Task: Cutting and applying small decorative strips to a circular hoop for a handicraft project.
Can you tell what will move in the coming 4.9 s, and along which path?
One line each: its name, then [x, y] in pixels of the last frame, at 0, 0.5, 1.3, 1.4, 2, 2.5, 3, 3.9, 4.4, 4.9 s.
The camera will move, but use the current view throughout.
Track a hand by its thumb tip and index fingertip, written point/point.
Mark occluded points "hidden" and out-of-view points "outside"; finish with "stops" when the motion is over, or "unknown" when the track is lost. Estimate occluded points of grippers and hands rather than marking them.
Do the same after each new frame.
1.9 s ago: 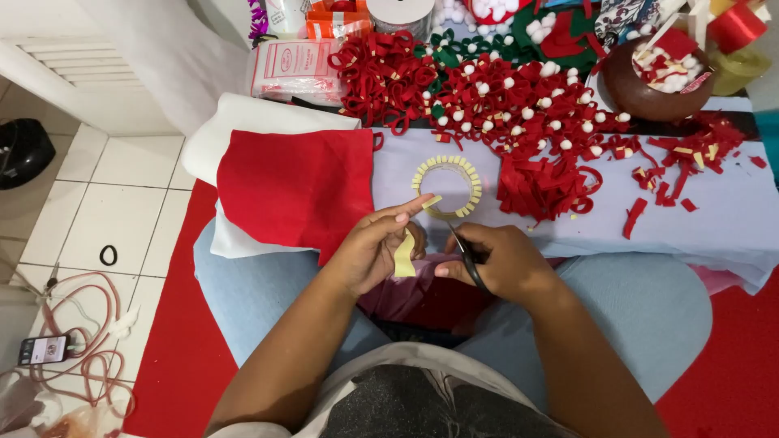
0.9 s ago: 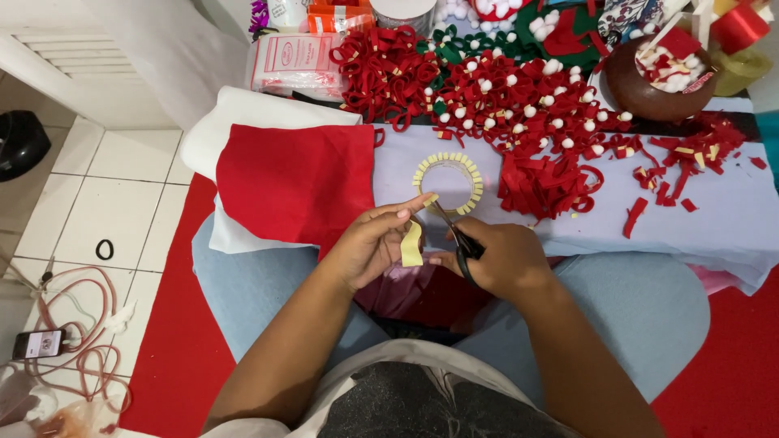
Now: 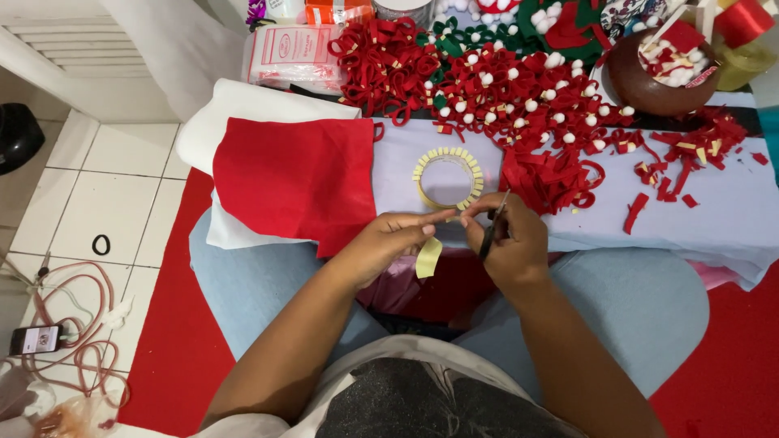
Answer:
black-handled scissors: [493, 226] [470, 228] [458, 229] [456, 227] [454, 226] stops
yellow tape strip: [428, 258] [410, 243] [411, 246] [410, 246] [409, 242] [404, 240] [404, 238] [413, 229] stops
left hand: [426, 230]/[443, 210] [403, 212]/[422, 187] [404, 214]/[424, 189] [403, 214]/[423, 190] [403, 213]/[422, 186] [398, 211]/[419, 185] [397, 209]/[417, 184] [399, 210]/[412, 188] [405, 210]/[416, 188] [409, 208]/[418, 184]
right hand: [465, 222]/[474, 211] [445, 248]/[462, 227] [440, 242]/[459, 224] [442, 241]/[460, 224] [437, 244]/[455, 219] [435, 241]/[452, 217] [435, 241]/[447, 218] [430, 248]/[438, 220] [437, 239]/[445, 218] [436, 234]/[451, 220]

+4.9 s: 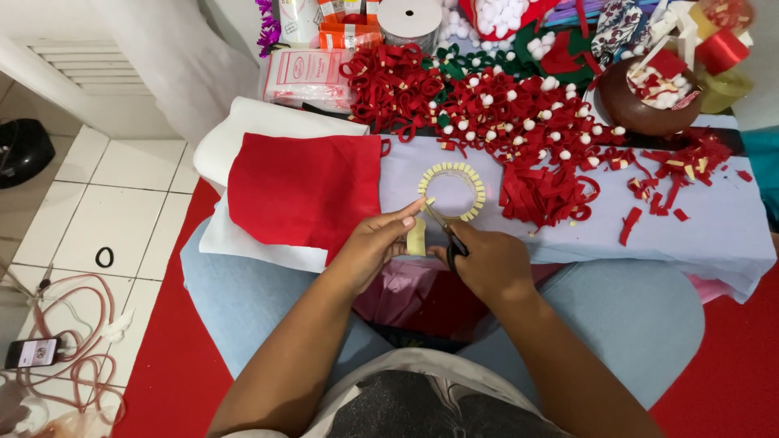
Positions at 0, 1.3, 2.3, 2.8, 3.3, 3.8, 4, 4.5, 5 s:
black-handled scissors: [450, 238] [435, 246] [471, 246] [509, 225] [507, 225] [505, 227] [503, 225] [509, 222] [501, 226]
yellow tape strip: [416, 238] [374, 159] [384, 159] [403, 160] [401, 162] [396, 145] [394, 138] [387, 118] [419, 260]
left hand: [413, 220]/[422, 198] [405, 210]/[345, 148] [412, 204]/[364, 134] [421, 194]/[384, 113] [419, 193]/[385, 111] [420, 193]/[387, 111] [421, 193]/[390, 114] [405, 146]/[363, 74] [424, 225]/[439, 194]
right hand: [438, 246]/[453, 233] [441, 260]/[441, 232] [457, 253]/[465, 236] [488, 235]/[495, 213] [485, 233]/[494, 212] [483, 234]/[491, 213] [482, 234]/[490, 214] [483, 233]/[493, 211] [472, 235]/[478, 211]

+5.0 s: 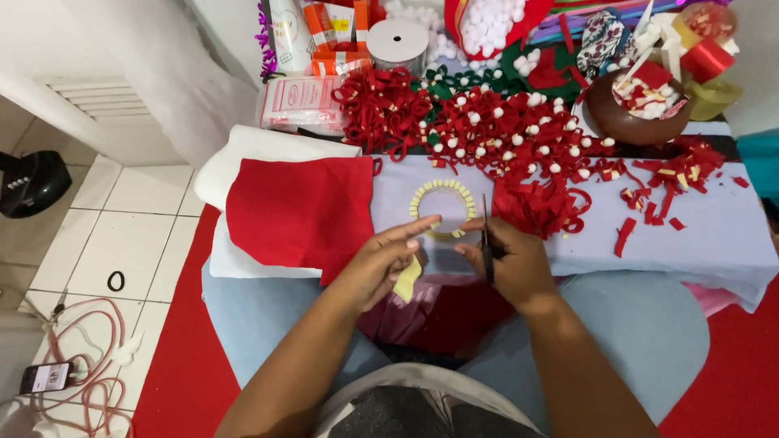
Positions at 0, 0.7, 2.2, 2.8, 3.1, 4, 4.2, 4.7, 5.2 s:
black-handled scissors: [487, 243] [488, 239] [492, 235] [506, 228] [505, 228] [503, 228] [502, 228] [491, 236] [438, 254]
yellow tape strip: [408, 280] [429, 298] [403, 245] [405, 243] [404, 243] [405, 245] [400, 245] [394, 256] [394, 256]
left hand: [410, 245]/[426, 215] [440, 277]/[458, 238] [409, 223]/[409, 227] [410, 222]/[407, 229] [408, 221]/[406, 229] [413, 221]/[404, 235] [408, 215]/[399, 228] [401, 227]/[406, 226] [401, 227]/[408, 226]
right hand: [460, 253]/[464, 230] [462, 246]/[463, 242] [464, 235]/[467, 229] [476, 226]/[481, 222] [477, 226]/[480, 222] [474, 225]/[478, 222] [472, 227]/[476, 224] [463, 238]/[470, 228] [426, 267]/[432, 235]

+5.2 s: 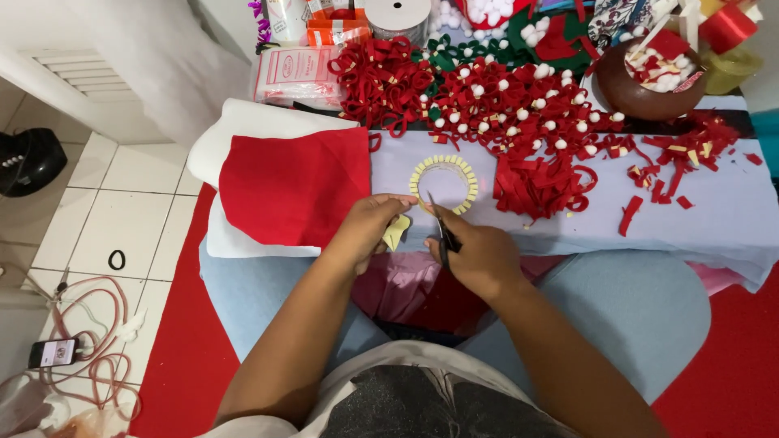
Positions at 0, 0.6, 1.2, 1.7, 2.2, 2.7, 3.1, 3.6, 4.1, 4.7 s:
black-handled scissors: [442, 231] [433, 237] [429, 236] [451, 232] [468, 229] [461, 234] [471, 227] [469, 227] [469, 258] [465, 261]
yellow tape strip: [396, 232] [395, 234] [393, 235] [389, 231] [426, 230] [431, 238] [439, 237] [435, 242] [419, 236] [424, 250]
left hand: [404, 202]/[411, 201] [402, 203]/[410, 201] [399, 208]/[409, 199] [394, 205]/[403, 195] [426, 239]/[429, 186] [431, 254]/[440, 196] [429, 251]/[441, 211] [429, 252]/[442, 221] [411, 247]/[419, 215] [418, 260]/[432, 228]
right hand: [429, 244]/[436, 211] [420, 247]/[427, 202] [416, 249]/[417, 203] [429, 243]/[431, 213] [442, 237]/[446, 221] [443, 236]/[447, 231] [452, 230]/[453, 224] [446, 227]/[452, 225] [453, 276]/[460, 261] [448, 284]/[460, 269]

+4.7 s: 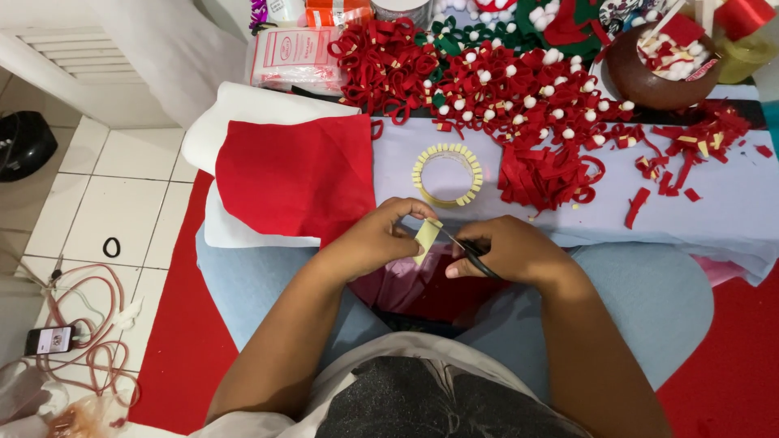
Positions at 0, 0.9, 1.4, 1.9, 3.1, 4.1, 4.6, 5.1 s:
yellow tape strip: [425, 240] [422, 239] [417, 247] [418, 242] [428, 241] [423, 242] [404, 224] [400, 220]
left hand: [419, 250]/[433, 217] [420, 240]/[430, 217] [421, 238]/[431, 213] [415, 234]/[422, 186] [423, 236]/[425, 174] [420, 233]/[425, 175] [411, 209]/[401, 167] [416, 227]/[423, 176]

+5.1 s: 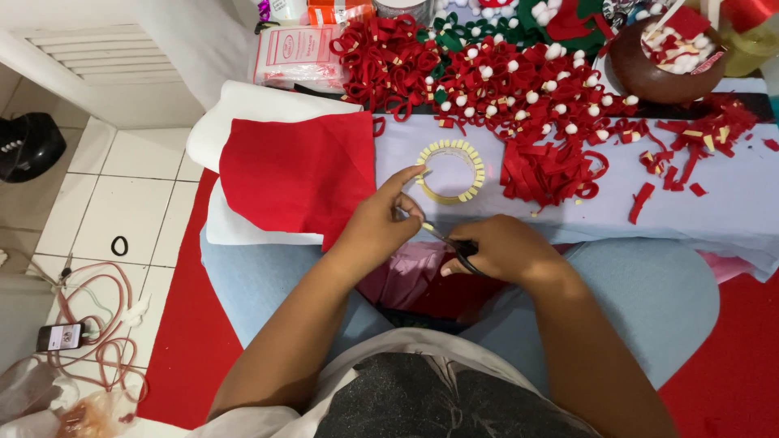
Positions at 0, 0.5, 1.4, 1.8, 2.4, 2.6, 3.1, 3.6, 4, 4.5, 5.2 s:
black-handled scissors: [458, 247] [460, 230] [462, 230] [461, 229] [440, 220] [439, 224] [438, 227] [438, 247] [441, 246] [455, 233] [460, 226]
yellow tape strip: [400, 217] [392, 221] [402, 222] [401, 220] [387, 182] [390, 181] [397, 181] [398, 180] [396, 177] [398, 190] [400, 210]
left hand: [417, 223]/[424, 173] [399, 191]/[385, 151] [408, 197]/[398, 154] [407, 196]/[397, 153] [405, 179]/[364, 130] [414, 176]/[370, 126] [425, 183]/[380, 123] [425, 182]/[382, 124] [422, 177]/[380, 123] [392, 162]/[383, 134] [404, 187]/[398, 142]
right hand: [450, 265]/[455, 247] [441, 256]/[449, 237] [440, 247]/[445, 239] [439, 245]/[446, 236] [425, 238]/[448, 236] [428, 241]/[445, 238] [445, 239]/[445, 231] [424, 266]/[437, 254] [428, 266]/[442, 259] [441, 251]/[452, 246] [439, 245]/[448, 230]

